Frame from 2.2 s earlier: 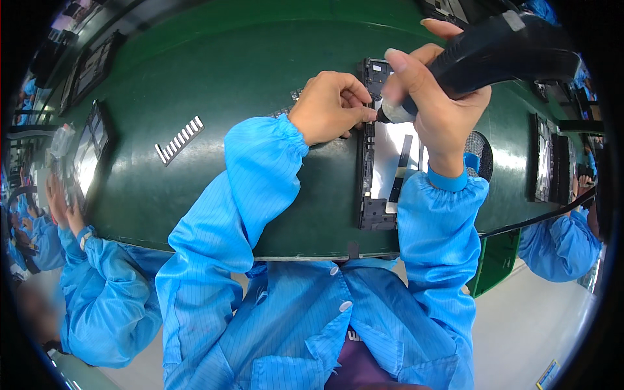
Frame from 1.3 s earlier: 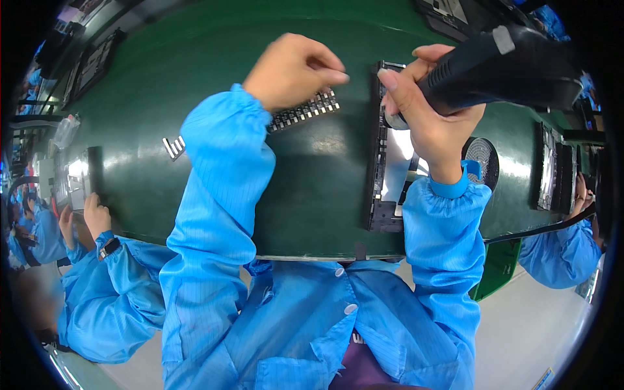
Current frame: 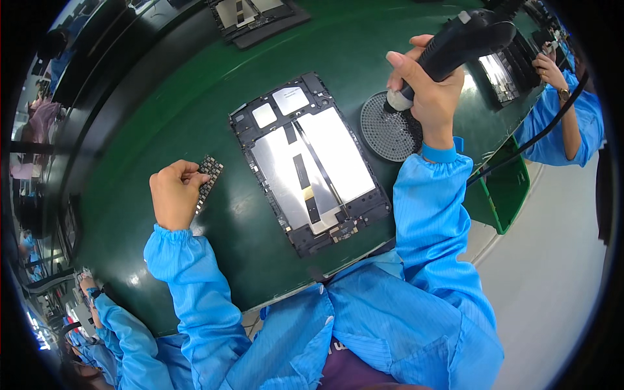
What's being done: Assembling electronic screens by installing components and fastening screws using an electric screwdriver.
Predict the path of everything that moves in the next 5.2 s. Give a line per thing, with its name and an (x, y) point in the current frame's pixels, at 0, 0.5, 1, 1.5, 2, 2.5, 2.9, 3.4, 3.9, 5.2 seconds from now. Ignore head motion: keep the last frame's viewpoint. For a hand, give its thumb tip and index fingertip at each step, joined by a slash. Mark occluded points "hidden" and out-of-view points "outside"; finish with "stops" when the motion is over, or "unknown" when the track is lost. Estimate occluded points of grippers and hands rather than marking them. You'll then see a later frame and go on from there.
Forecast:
black electric screwdriver: (447, 55) (437, 51) (433, 50) (376, 64) (246, 69) (241, 76) (241, 84) (229, 104) (293, 36) (246, 148)
black and silver screen assembly: (253, 17) (253, 17) (253, 17) (253, 17) (253, 17) (253, 17) (253, 17) (253, 17) (253, 17) (168, 59)
strip of small metal brackets: (206, 181) (192, 180) stops
left hand: (200, 175)/(194, 168) (226, 190)/(224, 186) (259, 211)/(257, 209) (281, 199)/(279, 197) (228, 161)/(230, 164) (231, 157)/(233, 159) (224, 154)/(231, 148) (219, 154)/(226, 144) (306, 232)/(303, 217) (161, 120)/(156, 93)
right hand: (393, 56)/(409, 43) (380, 60)/(397, 47) (377, 62)/(394, 49) (303, 76)/(324, 25) (205, 118)/(215, 83) (204, 133)/(210, 102) (203, 141)/(205, 105) (247, 77)/(203, 87) (310, 30)/(243, 40) (268, 171)/(256, 147)

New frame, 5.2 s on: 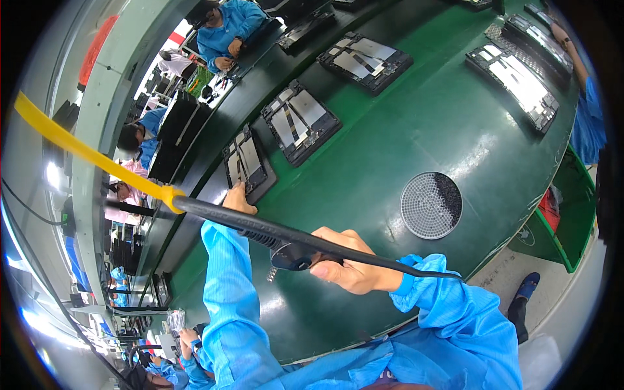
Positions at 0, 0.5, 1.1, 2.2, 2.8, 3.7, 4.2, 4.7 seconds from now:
black electric screwdriver: (297, 255) (310, 244) (410, 145) (436, 148) (489, 106) (488, 95) (489, 94) (483, 94)
black and silver screen assembly: (246, 163) (245, 160) (336, 255) (355, 254) (346, 236) stops
round perforated screw tray: (431, 205) (431, 205) (431, 205) (431, 205) (423, 210) (431, 174) (426, 155) (425, 183)
left hand: (251, 209)/(243, 187) (232, 193)/(227, 181) (329, 310)/(332, 295) (324, 254)/(304, 225) (441, 240)/(430, 178) (448, 189)/(423, 125) (445, 173)/(419, 114) (417, 154)/(397, 158)
right hand: (308, 272)/(308, 251) (311, 273)/(315, 242) (362, 187)/(379, 163) (391, 174)/(401, 156) (455, 112)/(468, 102) (457, 105)/(469, 91) (458, 107)/(470, 90) (453, 107)/(464, 88)

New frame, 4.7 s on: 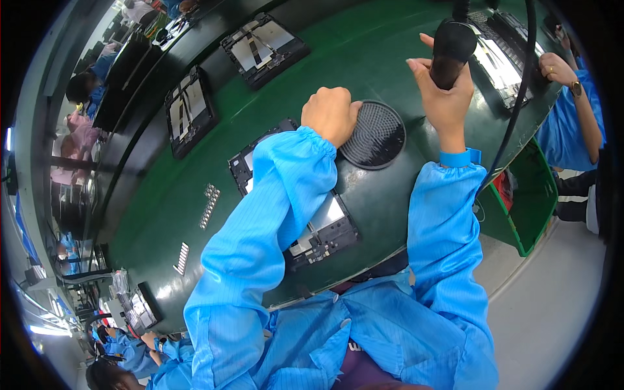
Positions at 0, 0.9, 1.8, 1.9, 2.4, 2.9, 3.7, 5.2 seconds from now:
black electric screwdriver: (449, 57) (429, 91) (394, 88) (390, 91) (346, 126) (205, 154) (210, 154) (402, 89)
round perforated screw tray: (371, 135) (371, 176) stops
strip of small metal brackets: (210, 206) (210, 206) (210, 206) (210, 206) (210, 206) (210, 206) (210, 206) (224, 203)
left hand: (366, 105)/(344, 106) (263, 202)/(236, 181) (257, 203)/(251, 196) (244, 203)/(237, 197) (257, 195)/(256, 191) (261, 189)/(258, 187) (260, 190)/(260, 192) (224, 200)/(219, 198)
right hand: (413, 61)/(430, 47) (364, 104)/(384, 84) (338, 118)/(354, 95) (340, 118)/(354, 93) (299, 145)/(313, 100) (196, 187)/(185, 154) (198, 187)/(200, 164) (354, 108)/(370, 84)

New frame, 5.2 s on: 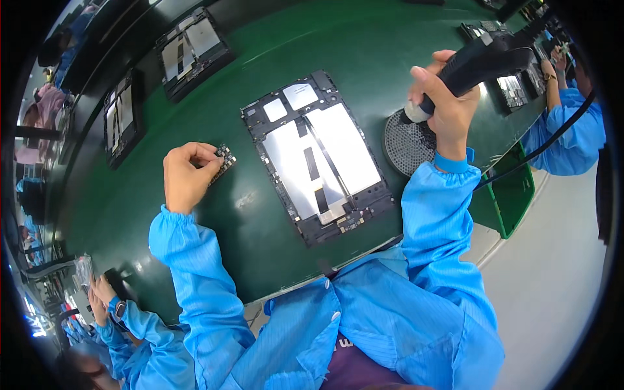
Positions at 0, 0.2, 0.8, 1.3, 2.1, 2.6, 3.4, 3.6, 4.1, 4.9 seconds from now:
black electric screwdriver: (466, 68) (466, 71) (476, 81) (258, 69) (258, 78) (265, 73) (262, 78) (264, 75) (258, 78) (230, 86)
strip of small metal brackets: (220, 164) (214, 168) (201, 177) stops
left hand: (218, 161)/(212, 158) (231, 159)/(225, 157) (263, 182)/(261, 176) (257, 145)/(259, 148) (250, 138)/(249, 134) (272, 162)/(270, 151) (273, 161)/(269, 153) (267, 161)/(264, 154) (239, 136)/(242, 134) (195, 150)/(198, 137)
right hand: (418, 71)/(433, 55) (415, 71)/(428, 57) (420, 73)/(439, 50) (213, 128)/(218, 93) (216, 126)/(222, 94) (214, 127)/(220, 89) (210, 131)/(216, 91) (212, 129)/(219, 92) (212, 130)/(219, 99) (199, 147)/(198, 117)

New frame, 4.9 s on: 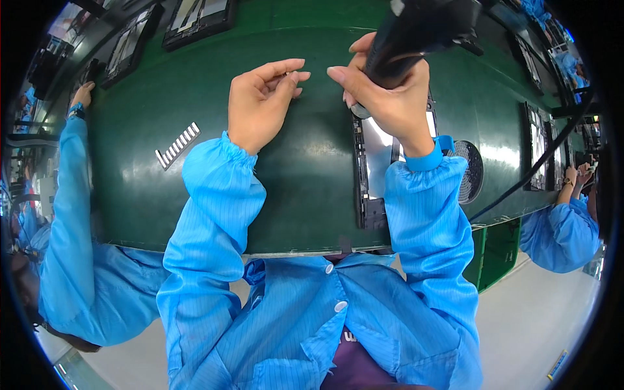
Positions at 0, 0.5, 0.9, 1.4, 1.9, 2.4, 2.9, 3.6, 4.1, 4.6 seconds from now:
black electric screwdriver: (405, 47) (479, 83) (503, 110) (454, 99) (453, 100) (454, 100) (438, 82) (537, 146) (529, 139) (525, 131)
black and silver screen assembly: (388, 151) (386, 154) (389, 109) outside outside stops
black and silver screen assembly: (198, 19) (198, 19) (198, 19) (198, 19) (176, 18) outside outside (396, 148) (407, 152) (396, 153)
left hand: (294, 75)/(302, 66) (372, 263)/(386, 251) (373, 179)/(379, 155) (305, 21)/(305, 16) (149, 67)/(155, 50) (158, 38)/(155, 27) (176, 16)/outside (368, 235)/(389, 206) (395, 206)/(416, 196) (361, 151)/(366, 141)
right hand: (334, 72)/(350, 47) (464, 46)/(456, 29) (534, 135)/(471, 64) (476, 111)/(424, 77) (418, 106)/(422, 80) (418, 106)/(427, 86) (410, 93)/(426, 87) (508, 125)/(517, 124) (501, 121)/(510, 119) (496, 116)/(506, 113)

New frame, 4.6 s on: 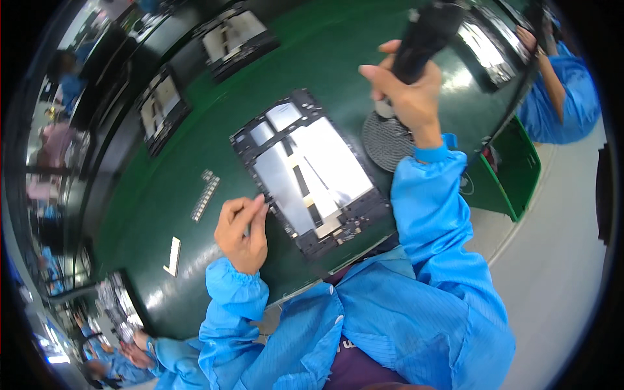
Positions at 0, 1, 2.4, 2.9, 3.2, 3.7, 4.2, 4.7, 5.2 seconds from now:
black electric screwdriver: (419, 49) (235, 118) (213, 136) (295, 106) (432, 67) (416, 61) (412, 59) (226, 107) (220, 118)
strip of small metal brackets: (205, 196) (205, 196) hidden (215, 181) (210, 190) (211, 188) (201, 206) stops
left hand: (263, 205)/(258, 198) (259, 174)/(262, 172) (235, 167)/(236, 167) (219, 178)/(203, 172) (216, 180)/(208, 175) (212, 182)/(209, 180) (248, 196)/(246, 192) (257, 185)/(254, 183) (255, 180)/(254, 177)
right hand: (368, 68)/(383, 50) (209, 164)/(197, 122) (202, 177)/(192, 152) (242, 127)/(247, 70) (372, 73)/(388, 45) (357, 76)/(373, 61) (355, 77)/(372, 58) (204, 158)/(197, 119) (203, 161)/(198, 130)

